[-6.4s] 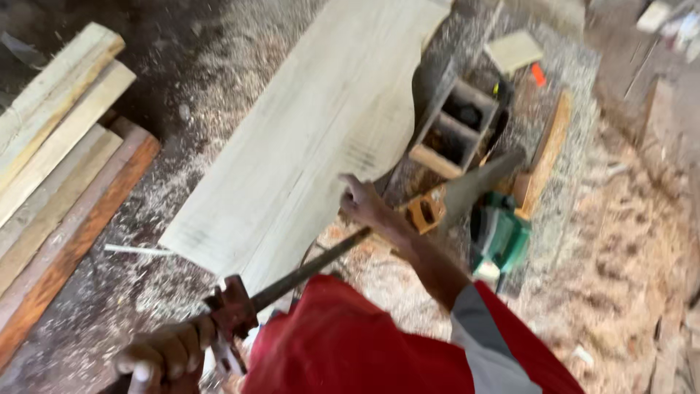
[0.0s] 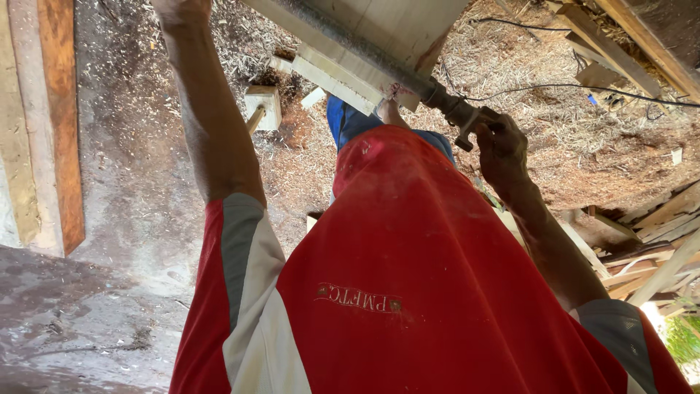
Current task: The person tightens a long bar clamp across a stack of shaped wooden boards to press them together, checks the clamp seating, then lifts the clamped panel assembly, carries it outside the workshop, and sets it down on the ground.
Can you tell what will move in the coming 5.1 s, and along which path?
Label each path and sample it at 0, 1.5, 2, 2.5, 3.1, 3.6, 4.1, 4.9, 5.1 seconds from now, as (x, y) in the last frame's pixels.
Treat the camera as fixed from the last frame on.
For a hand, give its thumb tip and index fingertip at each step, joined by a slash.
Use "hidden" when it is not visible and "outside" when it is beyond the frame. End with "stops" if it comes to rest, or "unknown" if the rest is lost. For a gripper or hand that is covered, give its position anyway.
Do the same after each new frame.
long metal bar clamp with red jaw: (339, 35) (354, 44) (367, 53) (315, 24) (264, 3) (263, 1) outside stops
right hand: (480, 124)/(480, 116) (495, 130)/(500, 125) (498, 130)/(497, 120) (489, 126)/(486, 117) (463, 132)/(492, 121) (464, 134)/(493, 129) (480, 123)/(500, 120) (483, 112)/(494, 118) (479, 116)/(490, 118)

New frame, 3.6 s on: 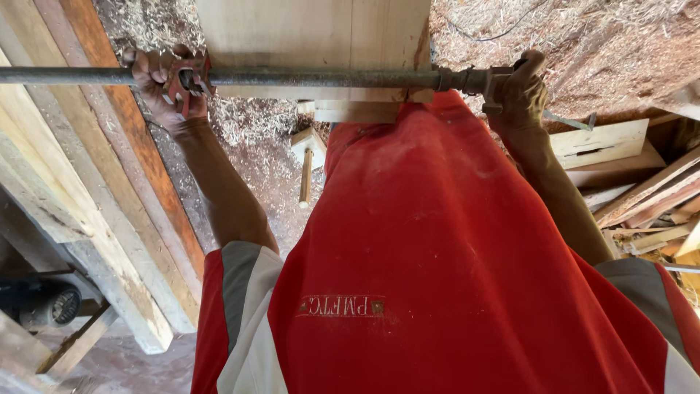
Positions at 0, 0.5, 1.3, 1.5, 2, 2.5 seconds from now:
right hand: (495, 82)/(524, 62) (504, 66)/(525, 52) (505, 51)/(522, 49) (503, 56)/(517, 52) (495, 62)/(492, 73) (490, 62)/(495, 83)

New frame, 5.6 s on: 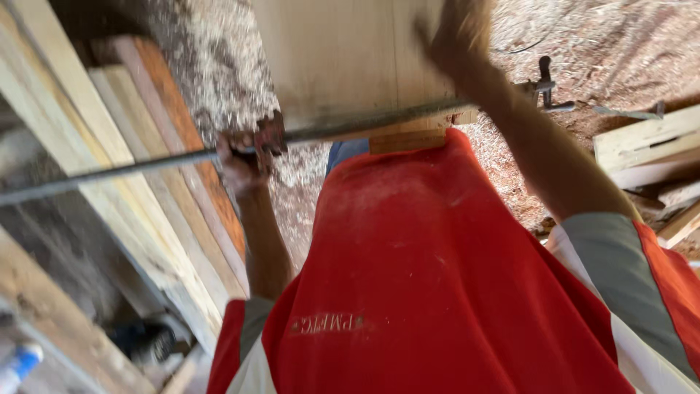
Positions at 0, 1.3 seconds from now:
long metal bar clamp with red jaw: (317, 132) (301, 51)
left hand: (217, 135)/(231, 148) outside
right hand: (412, 47)/outside (354, 136)/(365, 133)

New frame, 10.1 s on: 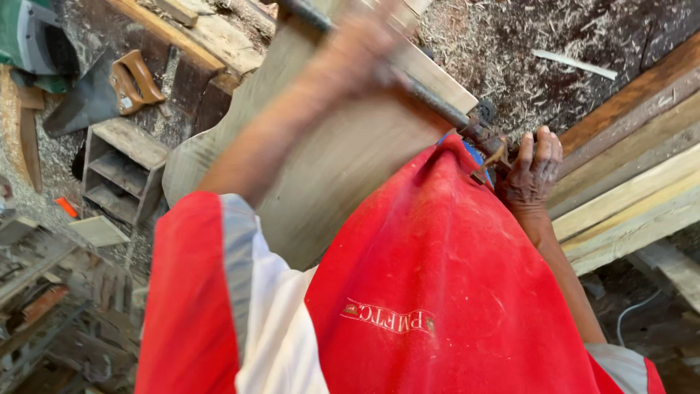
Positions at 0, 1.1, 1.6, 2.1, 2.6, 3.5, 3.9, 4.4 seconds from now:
long metal bar clamp with red jaw: (421, 94) (396, 79) (382, 65) (390, 55) (392, 49) (406, 68) (406, 80) (399, 55)
left hand: (406, 80)/(410, 26) (510, 158)/(513, 147) (499, 159)/(503, 155) (499, 154)/(505, 151) (507, 152)/(509, 150) (505, 159)/(512, 150) (517, 159)/(522, 154) (530, 156)/(543, 147)
right hand: (500, 148)/(529, 134) (507, 148)/(519, 131) (505, 164)/(513, 134) (534, 149)/(543, 127) (509, 152)/(514, 136) (515, 144)/(514, 141) (516, 144)/(520, 149) (522, 139)/(525, 142)

